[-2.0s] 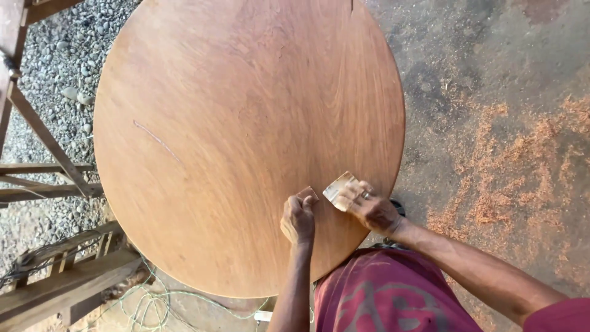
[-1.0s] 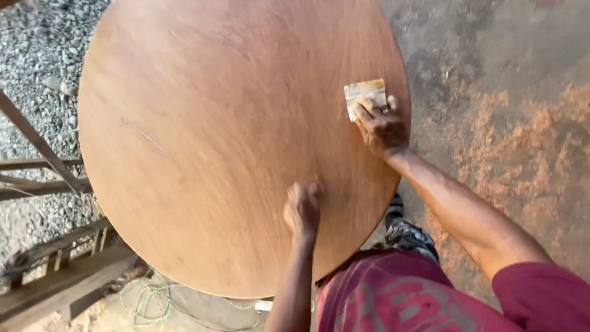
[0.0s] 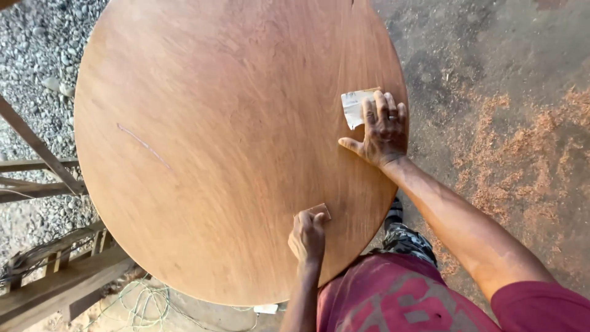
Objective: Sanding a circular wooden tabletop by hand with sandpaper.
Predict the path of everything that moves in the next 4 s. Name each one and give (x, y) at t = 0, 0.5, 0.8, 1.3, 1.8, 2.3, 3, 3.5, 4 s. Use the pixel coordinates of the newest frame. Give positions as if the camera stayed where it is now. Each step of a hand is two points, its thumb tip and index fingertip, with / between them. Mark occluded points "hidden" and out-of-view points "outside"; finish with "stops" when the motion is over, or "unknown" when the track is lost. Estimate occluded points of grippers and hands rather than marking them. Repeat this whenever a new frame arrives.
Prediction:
folded brown sandpaper: (317, 214) (308, 185) (296, 128) (306, 153) (313, 157) (311, 157) (297, 124) (301, 126) (311, 141)
left hand: (318, 206)/(312, 210) (309, 186)/(301, 190) (296, 131)/(287, 138) (306, 153)/(295, 161) (315, 149)/(303, 158) (307, 152)/(301, 157) (297, 123)/(288, 132) (302, 129)/(294, 139) (311, 142)/(302, 149)

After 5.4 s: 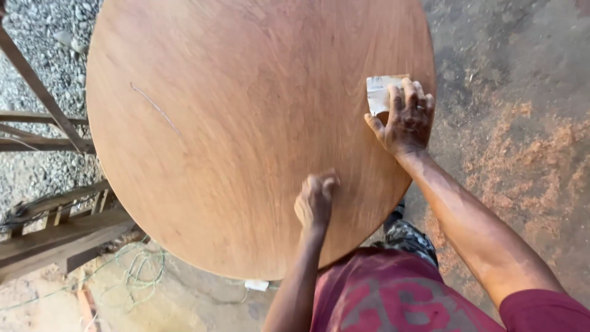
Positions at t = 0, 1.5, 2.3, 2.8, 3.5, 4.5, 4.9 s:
folded brown sandpaper: (327, 179) (343, 166) (331, 167) (298, 137) (309, 203) (296, 155) (301, 198)
left hand: (330, 181)/(320, 187) (345, 164)/(334, 167) (331, 160)/(326, 162) (302, 152)/(296, 153) (206, 189)/(202, 191) (203, 177)/(185, 175) (201, 177)/(184, 175)
right hand: (366, 116)/(394, 83) (367, 121)/(394, 89) (367, 121)/(395, 88) (355, 126)/(379, 92) (293, 225)/(300, 203) (279, 169)/(294, 151) (292, 207)/(303, 194)

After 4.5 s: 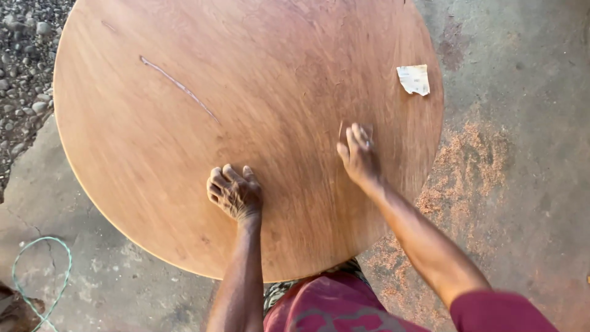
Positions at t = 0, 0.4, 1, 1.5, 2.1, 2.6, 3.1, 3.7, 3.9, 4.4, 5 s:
folded brown sandpaper: (356, 133) (357, 176) (360, 132) (362, 120) (364, 115) (369, 113) (377, 128) (381, 139) (380, 101) (373, 98) (371, 149)
right hand: (338, 148)/(349, 131) (352, 185)/(355, 174) (339, 150)/(356, 129) (343, 136)/(357, 117) (344, 133)/(360, 111) (351, 128)/(366, 108) (356, 146)/(372, 123) (358, 160)/(376, 136) (353, 117)/(374, 97) (349, 117)/(368, 97) (350, 172)/(366, 145)

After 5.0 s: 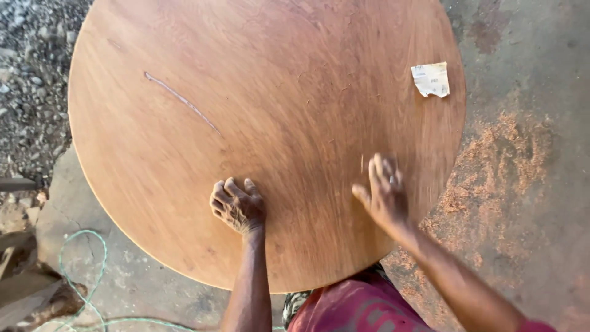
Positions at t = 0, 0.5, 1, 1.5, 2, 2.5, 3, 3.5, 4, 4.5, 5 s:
folded brown sandpaper: (379, 164) (355, 204) (345, 213) (328, 221) (317, 211) (316, 209) (311, 198) (301, 131) (298, 115) (298, 100) (293, 106)
right hand: (355, 187)/(374, 159) (336, 222)/(349, 193) (329, 237)/(338, 212) (311, 247)/(320, 217) (300, 239)/(308, 209) (299, 242)/(302, 210) (295, 226)/(301, 196) (283, 153)/(293, 126) (278, 142)/(290, 112) (274, 134)/(290, 104) (269, 138)/(283, 107)

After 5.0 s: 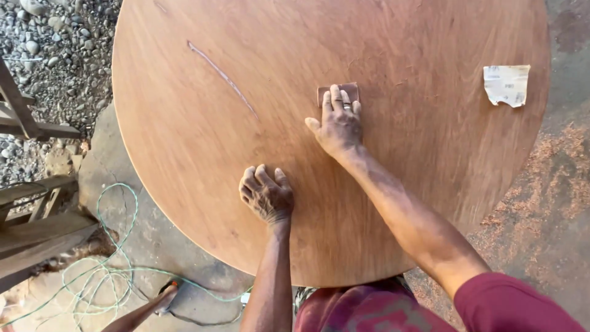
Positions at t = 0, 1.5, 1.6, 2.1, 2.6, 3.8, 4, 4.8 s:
folded brown sandpaper: (338, 95) (346, 66) (358, 104) (389, 106) (394, 111) (377, 52) (383, 86) (385, 118)
right hand: (306, 127)/(326, 95) (316, 95)/(338, 65) (325, 140)/(349, 103) (356, 134)/(381, 101) (360, 140)/(386, 109) (344, 78)/(369, 46) (351, 116)/(375, 83) (352, 146)/(376, 115)

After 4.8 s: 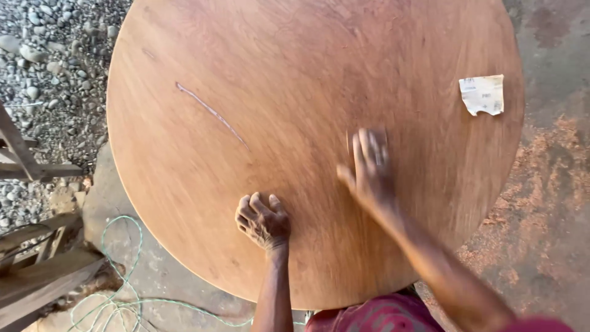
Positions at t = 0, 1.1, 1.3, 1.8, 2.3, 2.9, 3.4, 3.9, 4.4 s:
folded brown sandpaper: (367, 140) (350, 218) (341, 170) (349, 183) (348, 211) (391, 233) (414, 199) (420, 203) (420, 165)
right hand: (338, 168)/(358, 138) (327, 255)/(340, 222) (313, 196)/(331, 167) (323, 209)/(340, 180) (324, 248)/(338, 213) (365, 266)/(383, 230) (382, 230)/(405, 197) (387, 232)/(411, 198) (388, 194)/(411, 162)

